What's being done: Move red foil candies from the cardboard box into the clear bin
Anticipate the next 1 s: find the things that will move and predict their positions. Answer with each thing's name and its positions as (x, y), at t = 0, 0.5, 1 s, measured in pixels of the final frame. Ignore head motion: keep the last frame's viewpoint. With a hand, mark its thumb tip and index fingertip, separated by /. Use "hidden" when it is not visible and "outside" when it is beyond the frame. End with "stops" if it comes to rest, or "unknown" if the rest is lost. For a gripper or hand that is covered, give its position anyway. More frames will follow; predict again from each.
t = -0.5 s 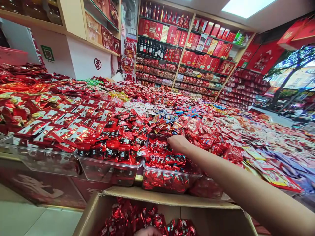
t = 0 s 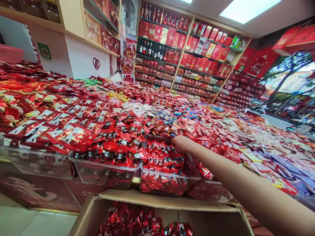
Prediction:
right hand: (177, 147)/(174, 148) (174, 161)/(170, 162) (178, 226)/(177, 233)

